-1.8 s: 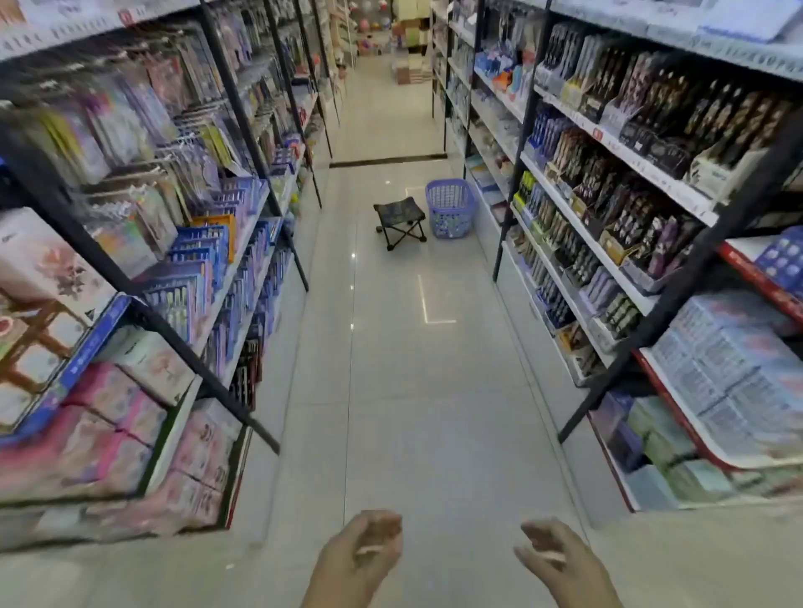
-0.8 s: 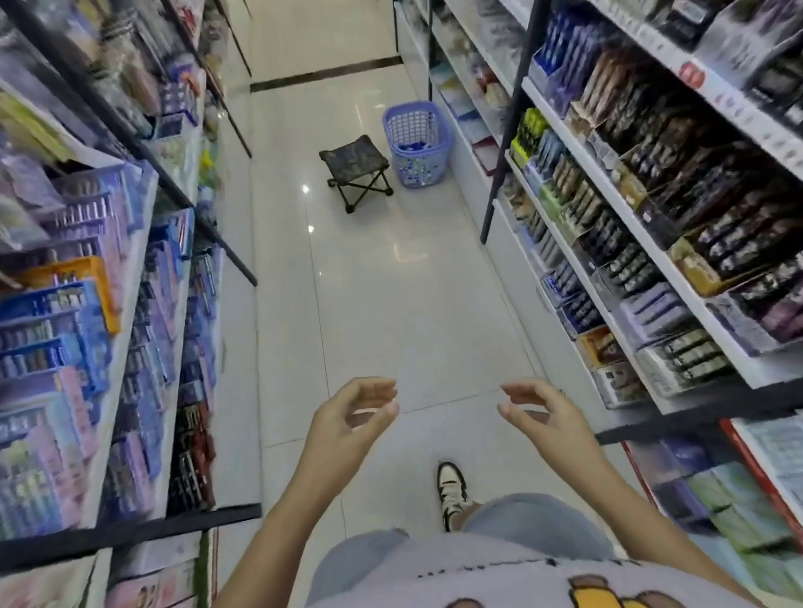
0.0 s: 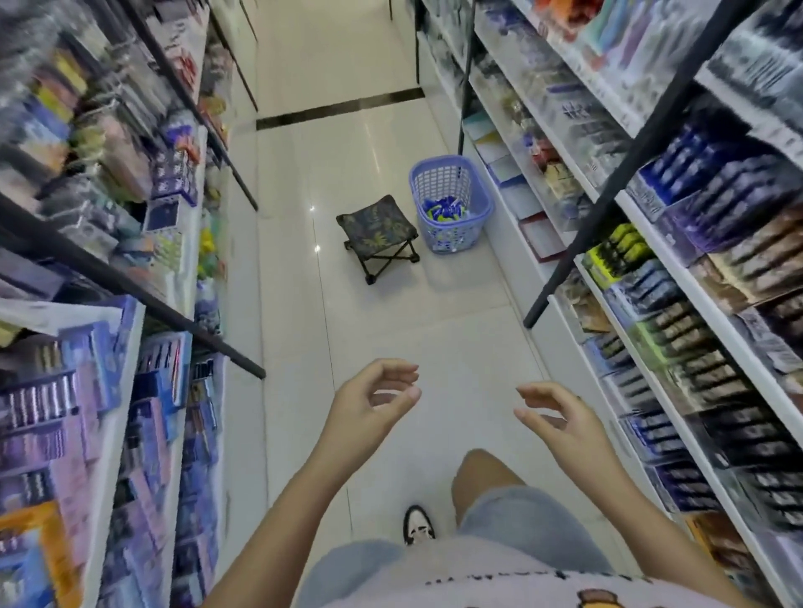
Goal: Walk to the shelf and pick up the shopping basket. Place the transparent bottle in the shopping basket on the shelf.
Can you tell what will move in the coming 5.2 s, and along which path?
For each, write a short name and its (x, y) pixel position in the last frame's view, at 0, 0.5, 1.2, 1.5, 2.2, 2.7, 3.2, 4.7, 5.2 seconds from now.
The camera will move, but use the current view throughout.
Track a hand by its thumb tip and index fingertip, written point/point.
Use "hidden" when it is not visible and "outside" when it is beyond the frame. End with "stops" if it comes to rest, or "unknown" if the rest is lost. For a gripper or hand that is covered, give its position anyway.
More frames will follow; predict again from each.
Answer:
left hand: (415, 390)/(417, 372) (364, 232)/(363, 219) (366, 82)/(368, 77) (400, 69)/(403, 64) (456, 102)/(459, 104) (454, 196)/(459, 199) (453, 219)/(458, 220) (467, 228)/(469, 233) (469, 229)/(464, 234)
right hand: (516, 409)/(515, 393) (426, 206)/(425, 191) (422, 103)/(425, 97) (442, 91)/(445, 85) (470, 121)/(476, 126) (459, 207)/(459, 212) (447, 224)/(464, 227) (458, 223)/(476, 233) (458, 221)/(463, 230)

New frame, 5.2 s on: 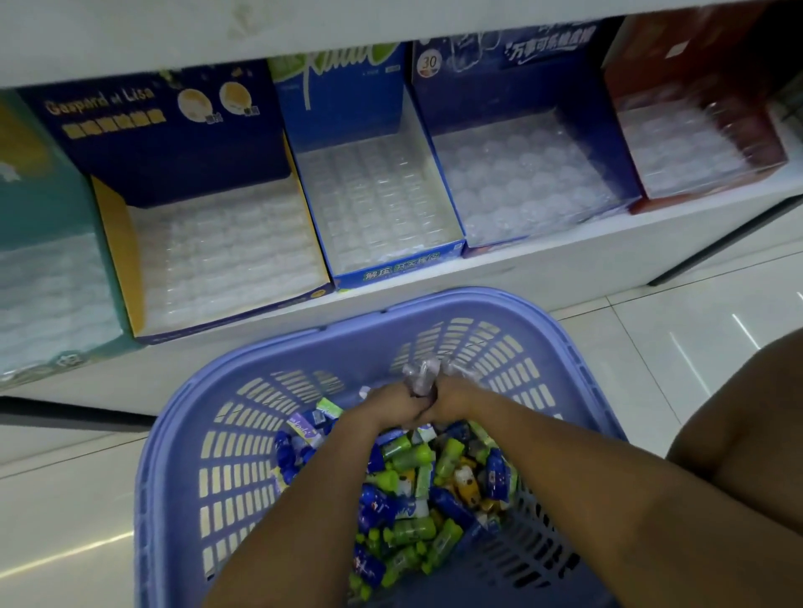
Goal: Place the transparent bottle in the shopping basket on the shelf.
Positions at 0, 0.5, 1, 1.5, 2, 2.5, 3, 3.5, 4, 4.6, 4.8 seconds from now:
small transparent bottle: hidden hidden hidden hidden hidden hidden hidden hidden hidden (422, 398) (430, 369)
left hand: (436, 391)/(428, 406) (370, 466)/(354, 477) (397, 439)/(394, 429) (413, 444)/(419, 402) (439, 427)/(443, 403) (441, 405)/(447, 419) (413, 424)/(411, 423) (349, 477)/(341, 461) (391, 415)/(372, 387) (392, 407)/(381, 393) (406, 360)/(437, 374)
right hand: (403, 426)/(416, 408) (378, 487)/(374, 450) (416, 428)/(410, 411) (440, 460)/(463, 412) (458, 425)/(461, 383) (453, 408)/(468, 395) (425, 433)/(414, 451) (377, 511)/(385, 515) (401, 405)/(380, 385) (415, 401)/(416, 386) (408, 377)/(405, 365)

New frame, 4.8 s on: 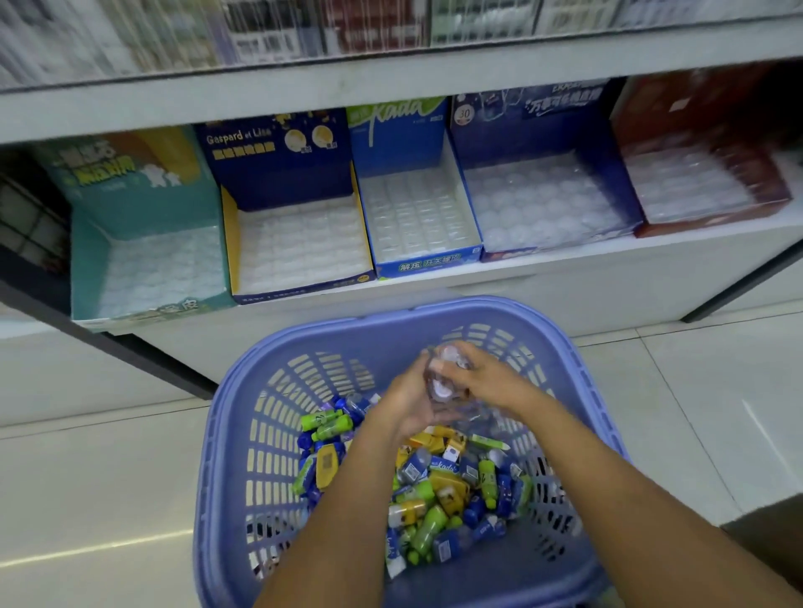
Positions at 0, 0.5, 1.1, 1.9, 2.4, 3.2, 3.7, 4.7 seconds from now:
small transparent bottle: (452, 361) (603, 244) (683, 126) (654, 136) (638, 142) stops
small transparent bottle: (439, 387) (517, 304) (625, 203) (622, 160) (690, 117) (659, 139) (667, 136) (667, 136)
left hand: (431, 352)/(458, 369) (523, 252)/(557, 279) (634, 170)/(639, 192) (631, 170)/(619, 167) (660, 234)/(679, 200) (653, 250)/(676, 195) (506, 327)/(495, 350) (436, 403)/(425, 400)
right hand: (431, 362)/(429, 353) (572, 232)/(593, 267) (676, 123)/(678, 118) (649, 115)/(640, 144) (677, 128)/(680, 121) (673, 139)/(668, 139) (551, 237)/(589, 249) (455, 404)/(462, 405)

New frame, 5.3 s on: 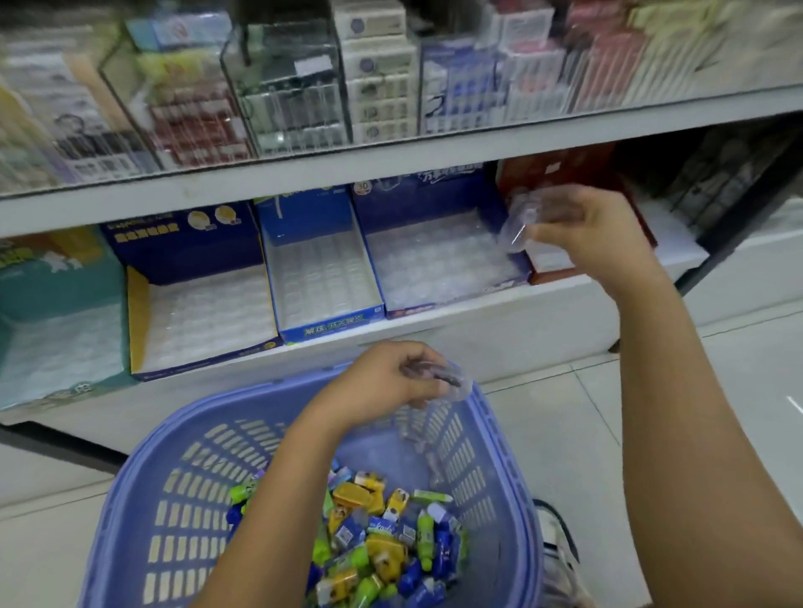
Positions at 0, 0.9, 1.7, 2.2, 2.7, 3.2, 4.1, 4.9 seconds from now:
small transparent bottle: (443, 379) (474, 267) (554, 197) (553, 197) (553, 208) stops
small transparent bottle: hidden hidden hidden hidden hidden hidden (421, 462) (531, 243)
small transparent bottle: hidden hidden hidden hidden hidden hidden (405, 444) (438, 338)
left hand: (447, 387)/(448, 374) (488, 260)/(469, 243) (560, 202)/(561, 174) (560, 199)/(556, 182) (557, 192)/(554, 184) (423, 350)/(425, 364) (397, 447)/(401, 433) (432, 348)/(441, 342)
right hand: (524, 231)/(526, 201) (536, 221)/(524, 196) (579, 225)/(583, 209) (579, 222)/(582, 206) (578, 222)/(580, 209) (442, 375)/(450, 366) (423, 474)/(428, 448) (538, 241)/(544, 234)

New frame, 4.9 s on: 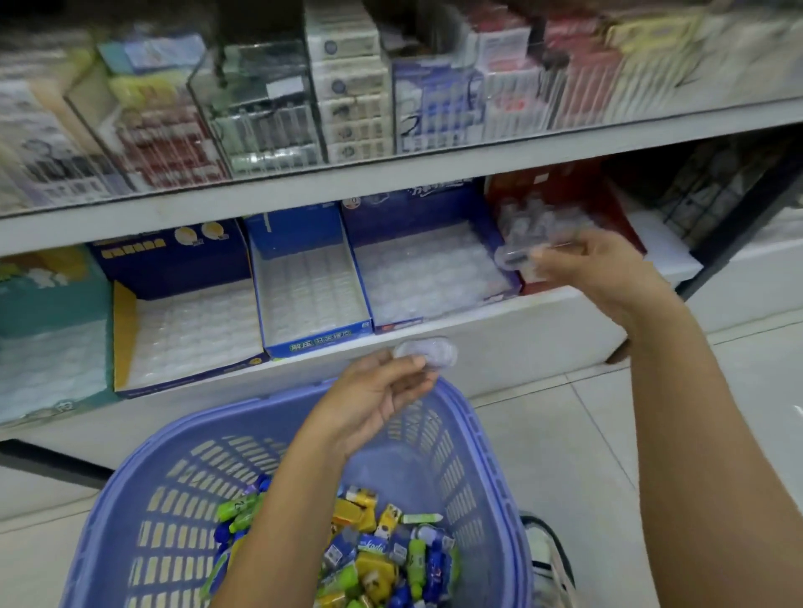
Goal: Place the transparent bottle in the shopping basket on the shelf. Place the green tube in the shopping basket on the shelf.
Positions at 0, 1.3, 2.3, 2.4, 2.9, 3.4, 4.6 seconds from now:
small transparent bottle: (522, 256) (564, 226) hidden hidden (538, 242) stops
small transparent bottle: (427, 353) (515, 250) (558, 222) (557, 223) (565, 234) stops
green and blue Kada tube: (422, 518) (422, 518) (422, 518) (422, 518) (422, 518) (414, 513) (410, 429)
green and blue Kada tube: hidden hidden hidden hidden (458, 561) (458, 561) (447, 524)
left hand: (421, 363)/(430, 357) (524, 258)/(507, 249) (521, 317)/(544, 263) (523, 314)/(546, 262) (386, 480)/(394, 473) (369, 564)/(379, 546) (438, 521)/(440, 510)
right hand: (529, 254)/(535, 246) (558, 235)/(558, 222) (520, 237)/(537, 225) (521, 235)/(539, 223) (405, 428)/(416, 423) (433, 525)/(435, 518) (401, 424)/(396, 413)

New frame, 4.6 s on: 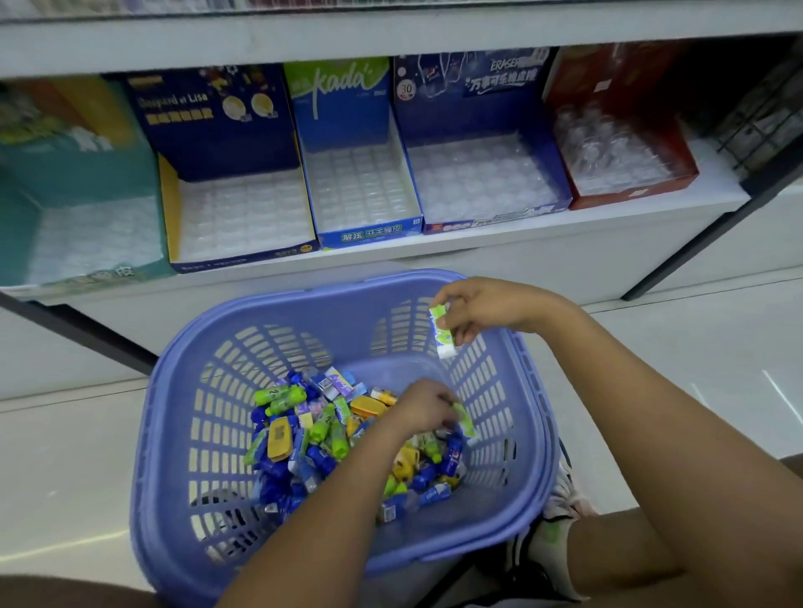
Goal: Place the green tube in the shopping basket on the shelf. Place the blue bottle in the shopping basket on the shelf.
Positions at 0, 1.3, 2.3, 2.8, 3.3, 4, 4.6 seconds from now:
green and blue Kada tube: (442, 330) (315, 125) (314, 135) stops
green and blue Kada tube: (463, 420) (351, 211) (327, 196) (339, 114) (337, 135) stops
left hand: (456, 416)/(457, 409) (358, 202)/(346, 221) (312, 171)/(342, 189) (378, 237)/(369, 197) (379, 240)/(366, 193) (380, 427)/(392, 416) (386, 398)/(382, 416)
right hand: (437, 323)/(429, 314) (309, 110)/(315, 103) (293, 163)/(314, 167) (342, 87)/(355, 88) (332, 118)/(329, 118) (418, 396)/(413, 371) (408, 391)/(398, 386)

